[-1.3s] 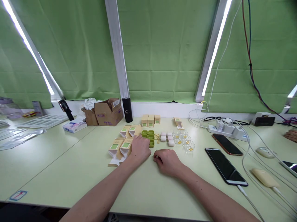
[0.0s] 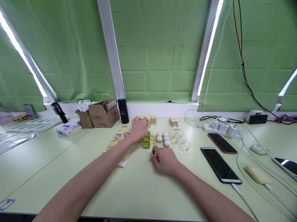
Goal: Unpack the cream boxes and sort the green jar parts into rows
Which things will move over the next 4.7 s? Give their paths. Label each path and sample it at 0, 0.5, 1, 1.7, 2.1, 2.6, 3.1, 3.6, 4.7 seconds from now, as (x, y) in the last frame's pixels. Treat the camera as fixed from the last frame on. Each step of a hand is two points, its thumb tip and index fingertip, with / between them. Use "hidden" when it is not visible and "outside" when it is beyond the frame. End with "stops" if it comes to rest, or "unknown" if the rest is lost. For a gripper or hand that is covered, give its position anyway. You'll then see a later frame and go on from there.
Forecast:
cream carton with green label: (154, 120) (154, 120) (156, 121) (161, 123) (154, 151) (154, 153) (154, 153) (154, 154) (155, 150)
left hand: (147, 126)/(148, 122) (153, 124)/(153, 117) (154, 124)/(156, 118) (159, 122)/(159, 117) (154, 150)/(154, 144) (147, 147)/(151, 141) (145, 150)/(151, 144) (147, 151)/(151, 144) (157, 158)/(154, 145)
right hand: (154, 158)/(154, 155) (153, 160)/(154, 156) (153, 160)/(155, 158) (161, 149)/(161, 150) (170, 140)/(168, 142) (165, 153)/(160, 146) (165, 152)/(160, 144) (166, 149)/(161, 142) (166, 145)/(164, 139)

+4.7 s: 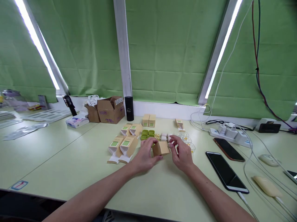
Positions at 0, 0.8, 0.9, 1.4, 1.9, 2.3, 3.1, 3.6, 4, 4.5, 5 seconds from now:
left hand: (161, 157)/(159, 144) (156, 150)/(160, 145) (156, 149)/(160, 145) (157, 151)/(160, 143) (160, 153)/(160, 142) (161, 157)/(164, 147) (161, 157)/(161, 141) (159, 158)/(161, 142) (160, 157)/(160, 140) (159, 157)/(164, 142) (155, 152)/(162, 138)
right hand: (172, 144)/(169, 138) (166, 151)/(166, 139) (166, 152)/(165, 139) (167, 152)/(165, 138) (171, 149)/(171, 138) (174, 149)/(167, 142) (171, 149)/(166, 145) (166, 157)/(162, 146) (167, 154)/(164, 148) (166, 150)/(166, 152) (168, 141)/(169, 144)

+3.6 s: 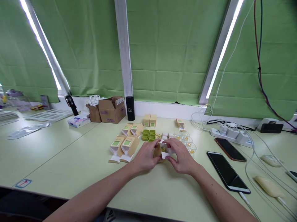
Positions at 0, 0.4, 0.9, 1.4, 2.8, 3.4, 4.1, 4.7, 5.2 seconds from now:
cream carton with green label: (160, 150) (159, 150) (160, 149) (159, 146) (151, 137) (149, 135) (150, 135) (151, 135) (159, 138)
green jar lid with white inner pot: (163, 149) (163, 148) (165, 147) (167, 145) (169, 158) (167, 147) (164, 149) stops
clear outer jar base: hidden hidden hidden (164, 148) (163, 152) (163, 153) (164, 155) (163, 155) (165, 156)
left hand: (160, 158)/(161, 141) (161, 157)/(161, 140) (160, 157)/(165, 142) (156, 151)/(163, 138) (147, 142)/(154, 129) (150, 140)/(149, 126) (150, 140)/(151, 127) (151, 135)/(149, 128) (152, 136)/(154, 131)
right hand: (167, 157)/(163, 145) (168, 154)/(165, 147) (167, 149)/(167, 152) (169, 141)/(170, 144) (170, 152)/(170, 155) (168, 142)/(167, 143) (166, 145)/(163, 146) (165, 149)/(161, 146) (165, 144)/(163, 136)

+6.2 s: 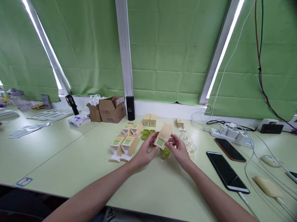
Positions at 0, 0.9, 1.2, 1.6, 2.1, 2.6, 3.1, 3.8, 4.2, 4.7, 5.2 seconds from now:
cream carton with green label: (163, 137) (164, 138) (163, 138) (164, 137) (164, 138) (164, 137) (165, 141) (165, 142) (163, 141) (159, 141) (158, 123)
left hand: (161, 146)/(160, 133) (159, 146)/(160, 133) (160, 147)/(160, 134) (160, 149)/(159, 134) (156, 143)/(159, 136) (160, 147)/(158, 135) (161, 147)/(158, 135) (161, 148)/(161, 138) (159, 142)/(156, 141) (149, 142)/(153, 143) (152, 131)/(150, 131)
right hand: (166, 141)/(166, 134) (164, 143)/(166, 137) (165, 143)/(166, 137) (167, 141)/(167, 137) (170, 139)/(168, 137) (168, 140)/(167, 137) (167, 140)/(167, 138) (166, 141)/(168, 138) (166, 142)/(168, 137) (168, 147)/(169, 141) (170, 143)/(170, 146)

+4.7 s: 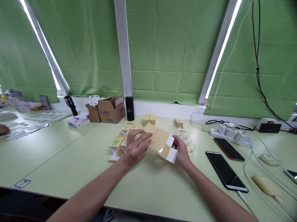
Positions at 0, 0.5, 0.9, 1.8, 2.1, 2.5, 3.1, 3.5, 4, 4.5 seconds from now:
cream carton with green label: (159, 141) (156, 124) (164, 116) (172, 123) stops
green jar lid with white inner pot: (164, 151) (164, 151) (164, 151) (164, 151) (164, 151) (164, 151) (165, 150) (163, 150) (162, 144) (164, 143)
clear outer jar base: (164, 155) (164, 155) (164, 155) (164, 155) (164, 155) (164, 155) (165, 156) (163, 156) (162, 150) (167, 146)
left hand: (148, 142)/(152, 143) (151, 131)/(149, 131) (164, 117)/(160, 120) (171, 126)/(170, 124) (172, 127)/(172, 124) (174, 127)/(173, 122) (160, 142)/(167, 138) (162, 158)/(165, 146) (162, 148)/(160, 140) (159, 143)/(162, 140)
right hand: (167, 147)/(168, 141) (169, 143)/(169, 146) (169, 142)/(170, 146) (170, 142)/(170, 145) (170, 142)/(170, 145) (170, 142)/(170, 146) (171, 149)/(166, 147) (170, 153)/(163, 147) (164, 148)/(162, 143) (170, 141)/(166, 144)

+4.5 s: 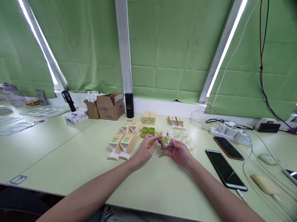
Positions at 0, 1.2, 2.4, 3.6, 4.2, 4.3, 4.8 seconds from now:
green jar lid with white inner pot: (164, 141) (161, 141) (160, 141) (156, 137) stops
clear outer jar base: (167, 144) (164, 142) (165, 145) (180, 145) (188, 143) (190, 144) (190, 139)
left hand: (159, 140)/(162, 137) (159, 141)/(157, 140) (155, 140)/(156, 141) (155, 134)/(152, 137) stops
right hand: (171, 139)/(166, 142) (163, 147)/(168, 134) (166, 150)/(165, 137) (188, 146)/(185, 149) (196, 144)/(189, 137) (199, 144)/(192, 137) (194, 139)/(190, 134)

